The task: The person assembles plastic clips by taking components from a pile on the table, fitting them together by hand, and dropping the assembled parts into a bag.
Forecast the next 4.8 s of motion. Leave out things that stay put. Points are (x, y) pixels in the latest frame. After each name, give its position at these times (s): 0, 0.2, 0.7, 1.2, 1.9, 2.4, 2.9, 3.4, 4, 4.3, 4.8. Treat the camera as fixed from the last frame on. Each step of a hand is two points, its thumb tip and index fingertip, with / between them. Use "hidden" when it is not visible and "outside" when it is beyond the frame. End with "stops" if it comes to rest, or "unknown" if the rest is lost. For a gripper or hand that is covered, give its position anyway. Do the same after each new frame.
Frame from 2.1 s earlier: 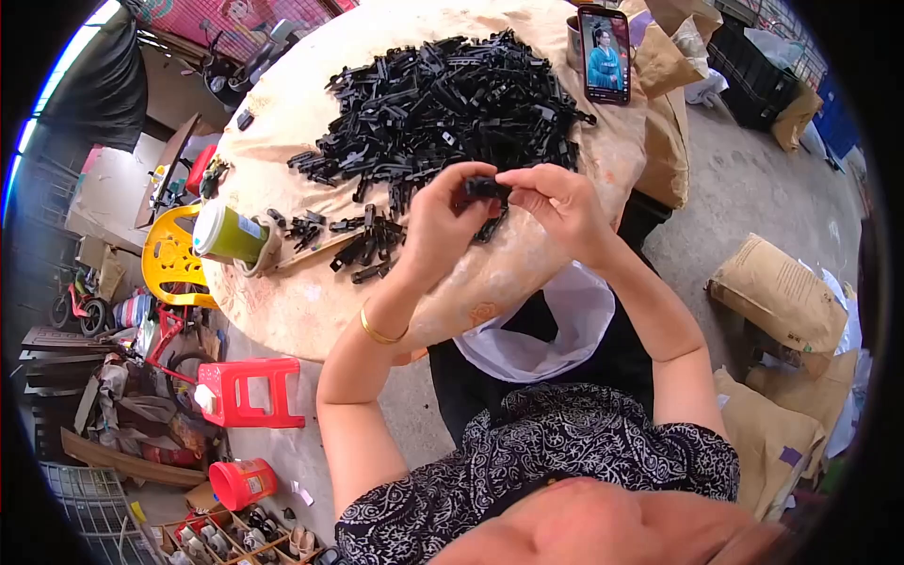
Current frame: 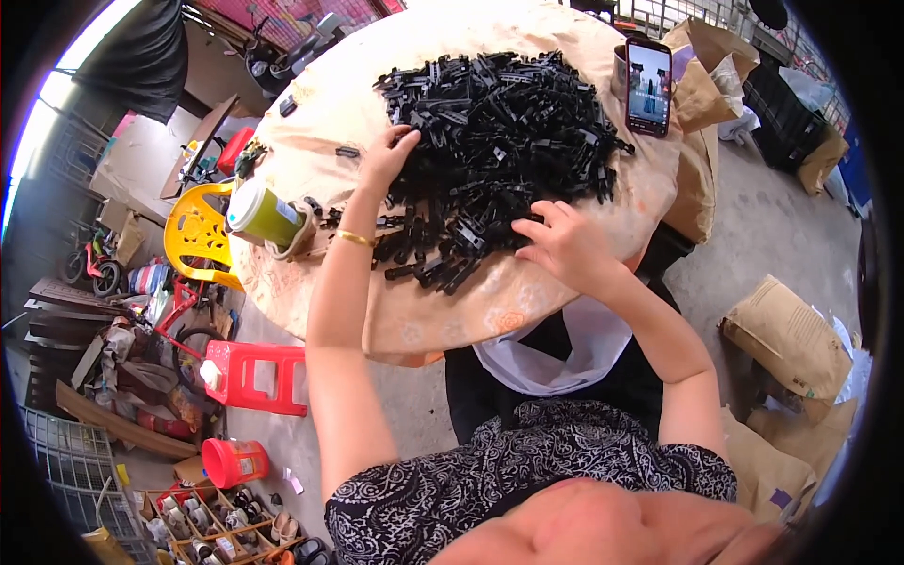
black plastic clip body: hidden (412, 154) (444, 132) (544, 225) (550, 236) (554, 240) (559, 239) hidden hidden hidden hidden
black plastic clip lever: hidden hidden (545, 220) (566, 231) (573, 238) (576, 246) (580, 245) hidden hidden hidden hidden
black plastic clip body: hidden hidden hidden hidden hidden hidden hidden (430, 146) (531, 202) (542, 207) (547, 221)
black plastic clip lever: hidden hidden hidden hidden hidden hidden hidden (542, 218) (557, 219) (561, 212) (566, 223)
left hand: (417, 131)/(409, 128) (427, 154)/(416, 136) (451, 138)/(443, 125) (536, 204)/(545, 215) (549, 252)/(549, 227) (553, 258)/(554, 240) (557, 256)/(562, 226) (439, 151)/(422, 151) (526, 188)/(535, 196) (546, 221)/(548, 198) (532, 233)/(544, 206)
right hand: (524, 257)/(523, 230) (531, 248)/(533, 233) (558, 218)/(556, 205) (565, 240)/(567, 225) (565, 262)/(566, 218) (568, 263)/(570, 238) (576, 256)/(580, 238) (546, 230)/(550, 214) (559, 227)/(561, 208) (553, 227)/(558, 203) (559, 241)/(559, 202)

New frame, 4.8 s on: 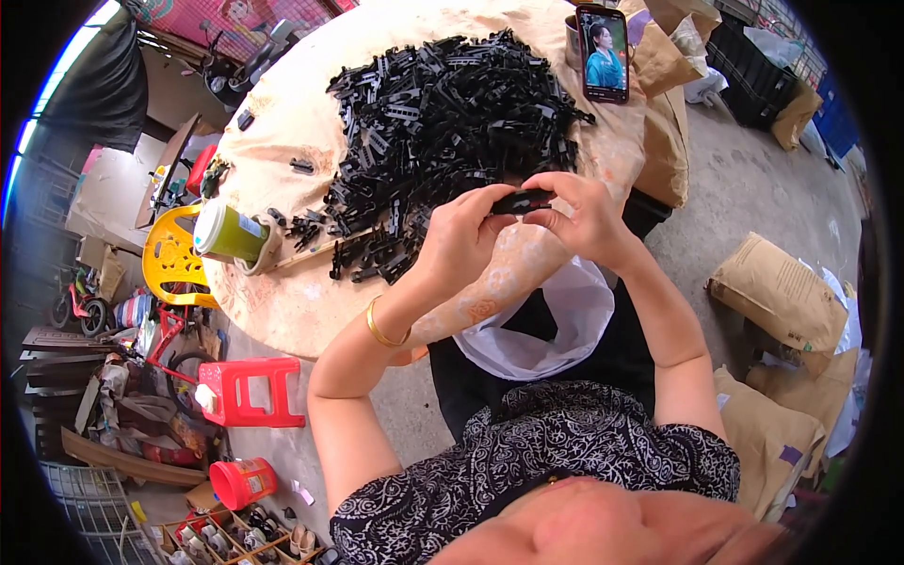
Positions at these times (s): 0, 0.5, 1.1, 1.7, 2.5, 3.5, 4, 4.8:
black plastic clip body: (514, 202) (525, 253) hidden hidden hidden hidden hidden hidden
black plastic clip lever: (534, 202) (543, 245) hidden hidden hidden hidden hidden hidden
black plastic clip body: hidden hidden (414, 127) (496, 202) (512, 214) (512, 216) (524, 222) (553, 294)
black plastic clip lever: hidden hidden (523, 168) (518, 198) (535, 216) (538, 225) (546, 223) (565, 286)
left hand: (500, 216)/(509, 187) (493, 190)/(486, 160) (406, 135)/(416, 118) (493, 167)/(508, 192) (517, 230)/(519, 203) (520, 232)/(518, 210) (516, 230)/(520, 209) (421, 118)/(426, 106)
right hand: (528, 221)/(525, 181) (548, 257)/(542, 234) (535, 177)/(526, 164) (539, 205)/(530, 194) (540, 231)/(534, 196) (537, 245)/(532, 198) (541, 238)/(539, 206) (569, 301)/(568, 278)

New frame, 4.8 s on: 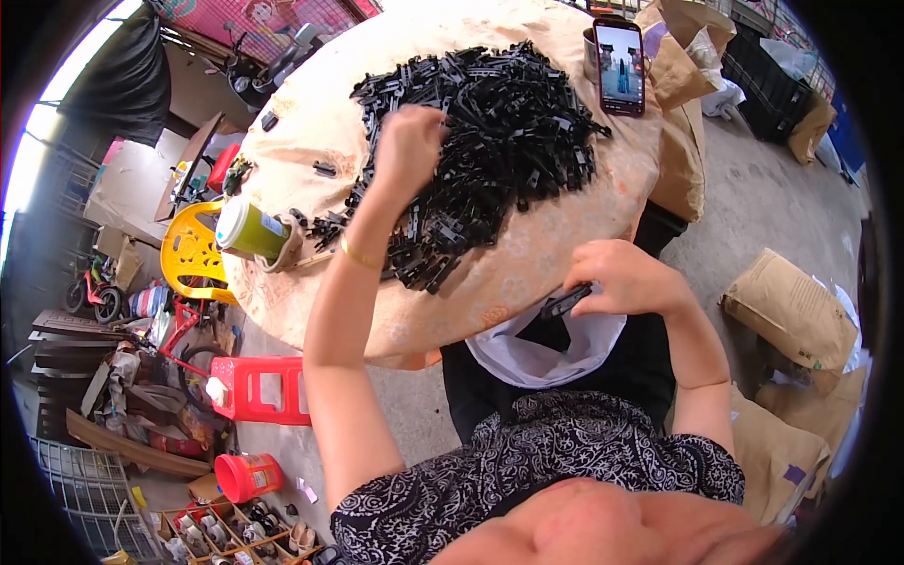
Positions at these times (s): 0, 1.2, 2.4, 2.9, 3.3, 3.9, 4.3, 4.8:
black plastic clip body: hidden (508, 184) (517, 219) (523, 219) (520, 223) (512, 228) (508, 231) (528, 232)
black plastic clip lever: hidden (542, 176) (543, 220) (549, 220) (550, 221) (541, 226) (538, 228) (553, 232)
left hand: (438, 128)/(443, 116) (494, 191)/(502, 187) (522, 231)/(527, 205) (525, 231)/(525, 213) (525, 230)/(530, 215) (526, 233)/(526, 221) (526, 232)/(522, 220) (529, 248)/(534, 224)
right hand: (578, 310)/(577, 287) (543, 183)/(540, 151) (536, 235)/(537, 207) (544, 236)/(542, 208) (546, 230)/(541, 212) (548, 233)/(543, 217) (541, 232)/(536, 215) (547, 248)/(546, 219)

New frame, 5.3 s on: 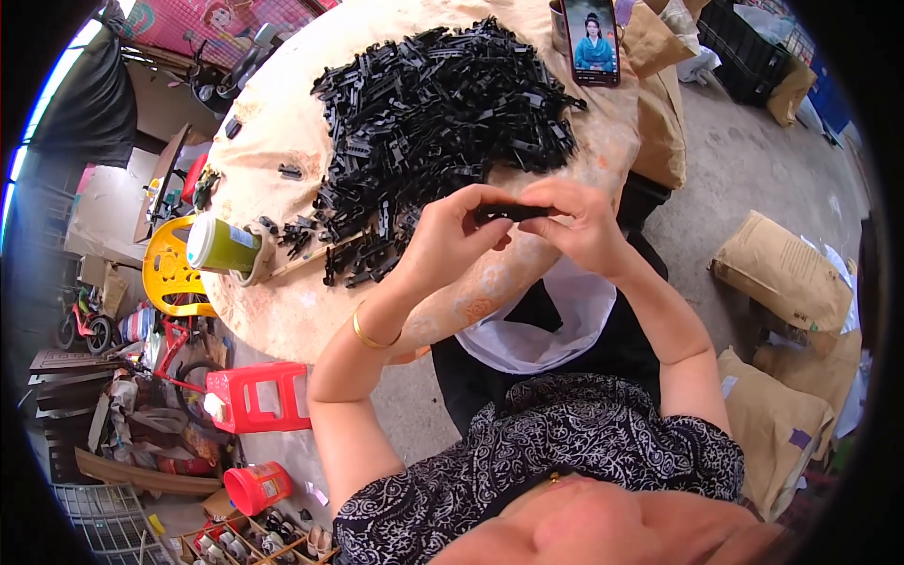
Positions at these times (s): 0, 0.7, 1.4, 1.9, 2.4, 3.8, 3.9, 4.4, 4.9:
black plastic clip body: (504, 212) (492, 227) hidden hidden hidden hidden hidden hidden hidden
black plastic clip body: hidden hidden (368, 145) (456, 164) (479, 184) hidden hidden hidden hidden
black plastic clip lever: hidden hidden (519, 146) (493, 170) (506, 181) hidden hidden hidden hidden
black plastic clip body: hidden hidden hidden hidden hidden (362, 165) (359, 152) (447, 196) (489, 192)
black plastic clip lever: hidden hidden hidden hidden hidden (522, 154) (531, 155) (512, 188) (512, 182)
left hand: (508, 224)/(512, 208) (508, 229)/(500, 216) (369, 152)/(373, 134) (449, 168)/(447, 152) (492, 195)/(479, 160) (365, 170)/(363, 158) (360, 149)/(356, 137) (443, 153)/(451, 162) (476, 184)/(494, 173)
right hand: (528, 227)/(522, 198) (527, 229)/(511, 208) (523, 147)/(520, 133) (506, 171)/(505, 161) (508, 194)/(519, 174) (529, 165)/(521, 140) (538, 159)/(524, 131) (496, 214)/(502, 181) (503, 192)/(500, 181)

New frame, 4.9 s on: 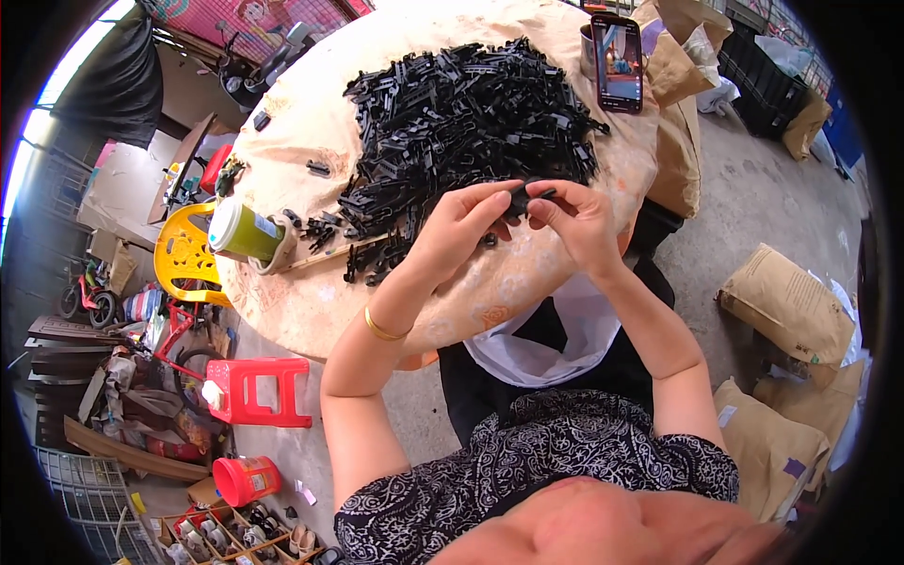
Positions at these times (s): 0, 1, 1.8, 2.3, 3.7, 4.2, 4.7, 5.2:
black plastic clip lever: (537, 196) (548, 215) hidden hidden hidden hidden hidden hidden
black plastic clip body: hidden hidden (392, 175) (501, 190) (516, 211) (515, 206) hidden hidden
left hand: (504, 195)/(520, 186) (523, 231)/(530, 203) (393, 181)/(392, 166) (487, 192)/(494, 183) (518, 221)/(516, 195) (515, 222)/(518, 194) (401, 193)/(402, 169) (405, 173)/(397, 160)
right hand: (527, 205)/(525, 195) (540, 229)/(544, 202) (536, 205)/(539, 194) (545, 192)/(529, 182) (537, 228)/(536, 195) (539, 225)/(543, 202) (532, 267)/(527, 245) (524, 228)/(531, 221)

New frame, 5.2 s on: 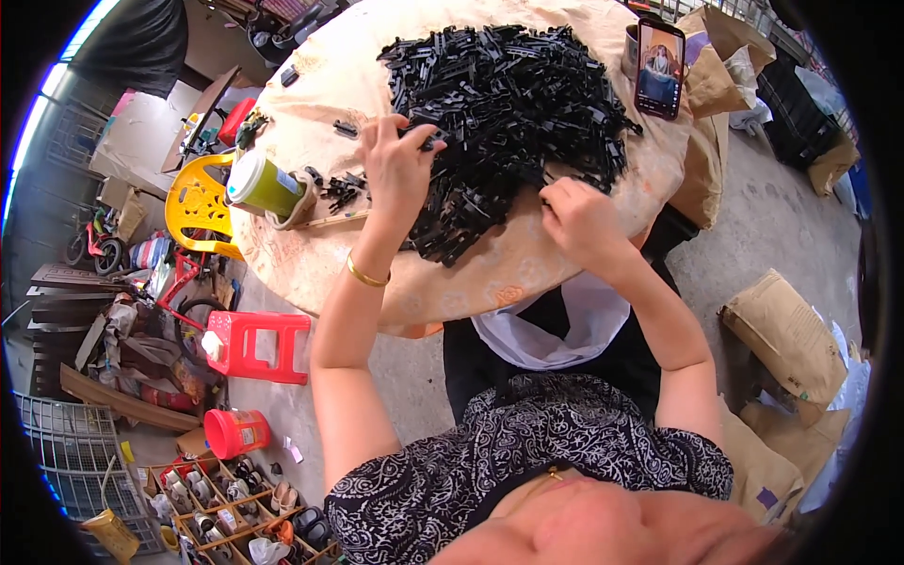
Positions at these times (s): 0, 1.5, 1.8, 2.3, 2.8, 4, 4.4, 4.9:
black plastic clip body: (427, 138) (531, 248) (539, 260) hidden hidden hidden hidden hidden
black plastic clip lever: (545, 184) (557, 246) (565, 256) hidden hidden hidden hidden hidden
black plastic clip body: hidden hidden hidden (420, 170) (502, 218) (521, 258) (519, 254) (524, 264)
black plastic clip lever: hidden (545, 204) (545, 204) (538, 208) (521, 223) (546, 255) (546, 257) (553, 261)
left hand: (434, 143)/(427, 129) (529, 260)/(532, 231) (543, 288)/(543, 246) (425, 175)/(418, 163) (503, 202)/(503, 201) (529, 268)/(515, 248) (527, 264)/(523, 243) (542, 274)/(534, 255)
right hand: (546, 212)/(553, 207) (551, 260)/(544, 231) (561, 271)/(566, 251) (546, 218)/(546, 201) (535, 240)/(533, 221) (547, 268)/(548, 243) (550, 272)/(552, 243) (554, 269)/(551, 253)

